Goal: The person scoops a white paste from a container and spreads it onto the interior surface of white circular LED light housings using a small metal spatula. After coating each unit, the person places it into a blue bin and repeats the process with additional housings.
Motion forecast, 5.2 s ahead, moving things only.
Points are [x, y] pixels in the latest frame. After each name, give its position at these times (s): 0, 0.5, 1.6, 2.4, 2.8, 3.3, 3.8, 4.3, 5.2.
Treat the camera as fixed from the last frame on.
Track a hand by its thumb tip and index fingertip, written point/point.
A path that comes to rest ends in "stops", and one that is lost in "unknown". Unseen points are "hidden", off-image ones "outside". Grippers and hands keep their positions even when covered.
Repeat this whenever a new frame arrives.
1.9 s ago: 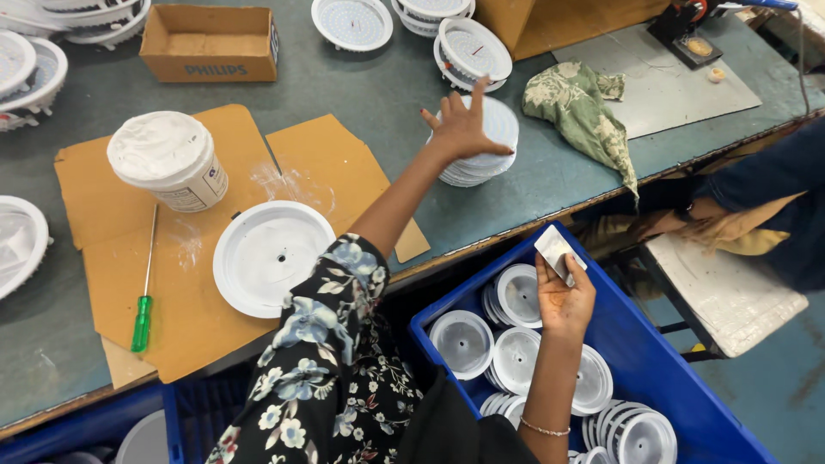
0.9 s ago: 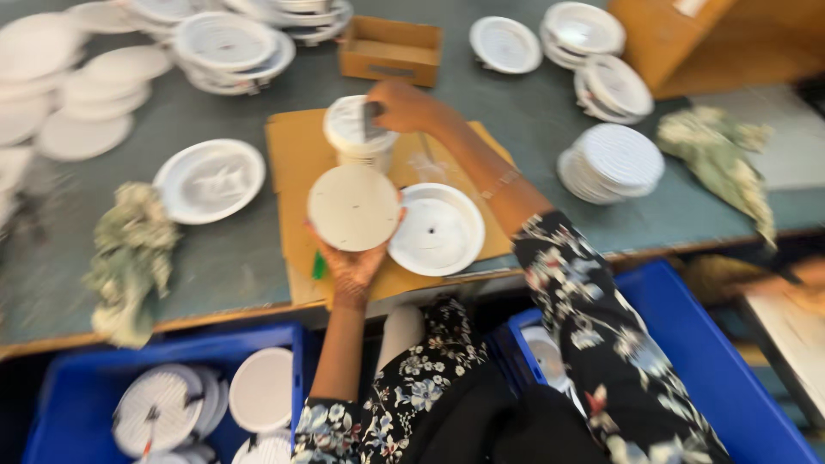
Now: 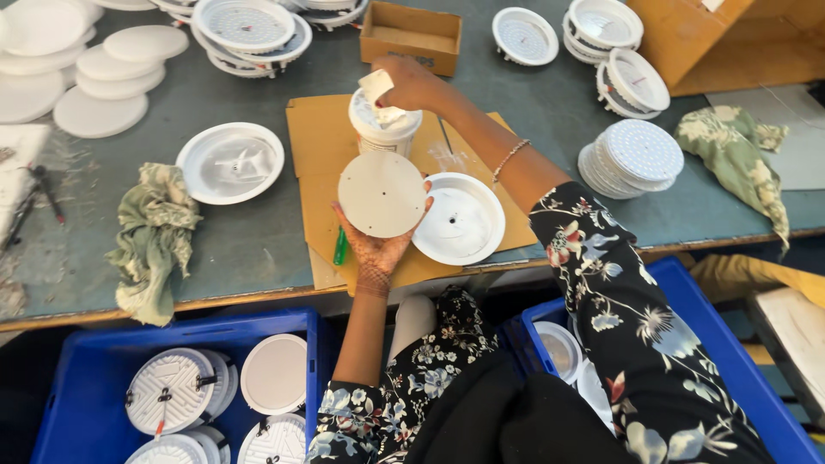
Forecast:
round LED circuit board: [382, 195] [387, 193] [380, 193] [376, 195] [364, 196] [375, 197] stops
small metal spatula: [379, 94] [384, 87] [372, 96] [404, 101] [371, 176] [375, 213] [375, 180] [377, 173] [378, 171]
left hand: [323, 204]/[389, 168] [331, 201]/[394, 167] [330, 203]/[381, 171] [329, 206]/[374, 170] [336, 214]/[366, 184] [339, 221]/[379, 194] [345, 216]/[379, 185] [350, 215]/[381, 183] [347, 208]/[384, 182]
right hand: [368, 108]/[363, 74] [370, 94]/[381, 67] [377, 95]/[379, 64] [404, 99]/[393, 86] [388, 191]/[372, 165] [400, 242]/[377, 215] [392, 184]/[376, 168] [400, 177]/[388, 166] [394, 173]/[384, 163]

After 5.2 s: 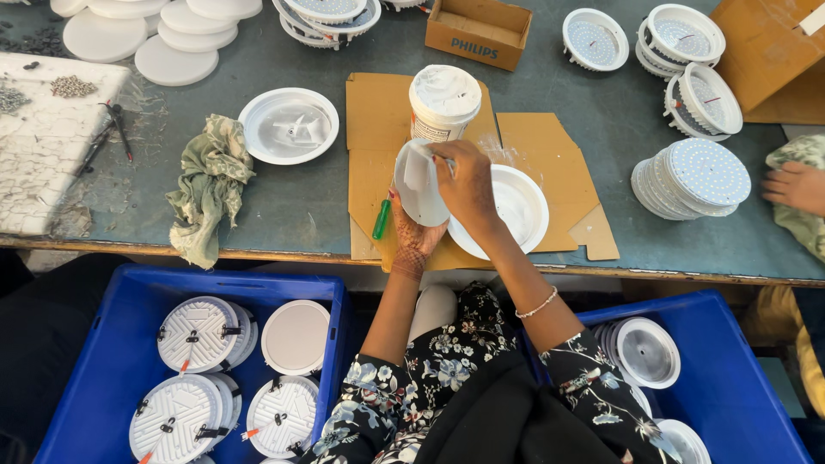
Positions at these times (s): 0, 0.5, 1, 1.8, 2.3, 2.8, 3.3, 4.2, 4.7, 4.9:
small metal spatula: [424, 153] [416, 204] [423, 205] [438, 183] [450, 186] [438, 196] [446, 197] [439, 184] [444, 149] [428, 145]
right hand: [439, 158]/[431, 146] [434, 207]/[422, 193] [438, 207]/[419, 191] [457, 184]/[439, 170] [457, 192]/[453, 181] [441, 203]/[437, 189] [447, 206]/[446, 194] [435, 192]/[441, 185] [438, 162]/[441, 162] [424, 156]/[435, 161]

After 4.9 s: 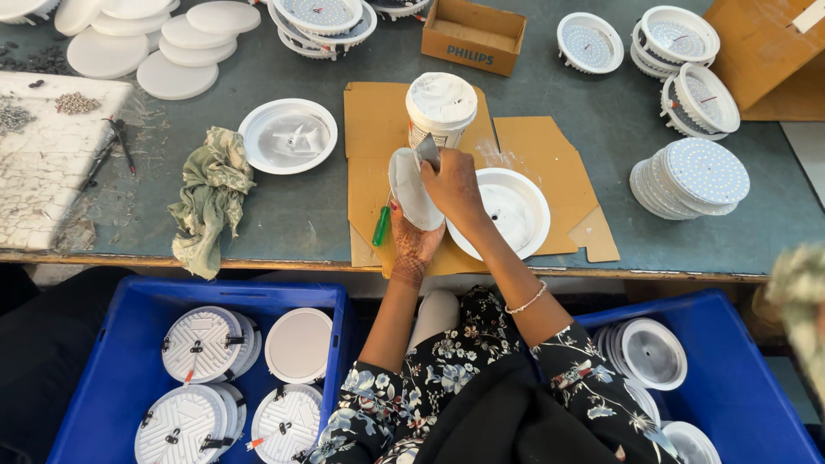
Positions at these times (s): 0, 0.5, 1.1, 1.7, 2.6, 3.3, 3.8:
round LED circuit board: [414, 188] [414, 184] [412, 189] [409, 190] [475, 195] [470, 215] [486, 176]
small metal spatula: [427, 151] [408, 194] [417, 225] [432, 194] [586, 188] [565, 187] [570, 187]
white round light housing: [500, 214] [500, 214] [500, 214] [500, 214] [500, 214] [481, 213] [497, 175]
left hand: [393, 201]/[415, 174] [388, 200]/[415, 177] [373, 202]/[410, 181] [370, 197]/[406, 176] [482, 218]/[478, 165] [448, 209]/[420, 179] [454, 188]/[444, 177]
right hand: [423, 162]/[434, 167] [415, 204]/[406, 185] [425, 233]/[409, 212] [450, 207]/[433, 183] [587, 182]/[590, 175] [567, 190]/[565, 183] [570, 189]/[570, 181]

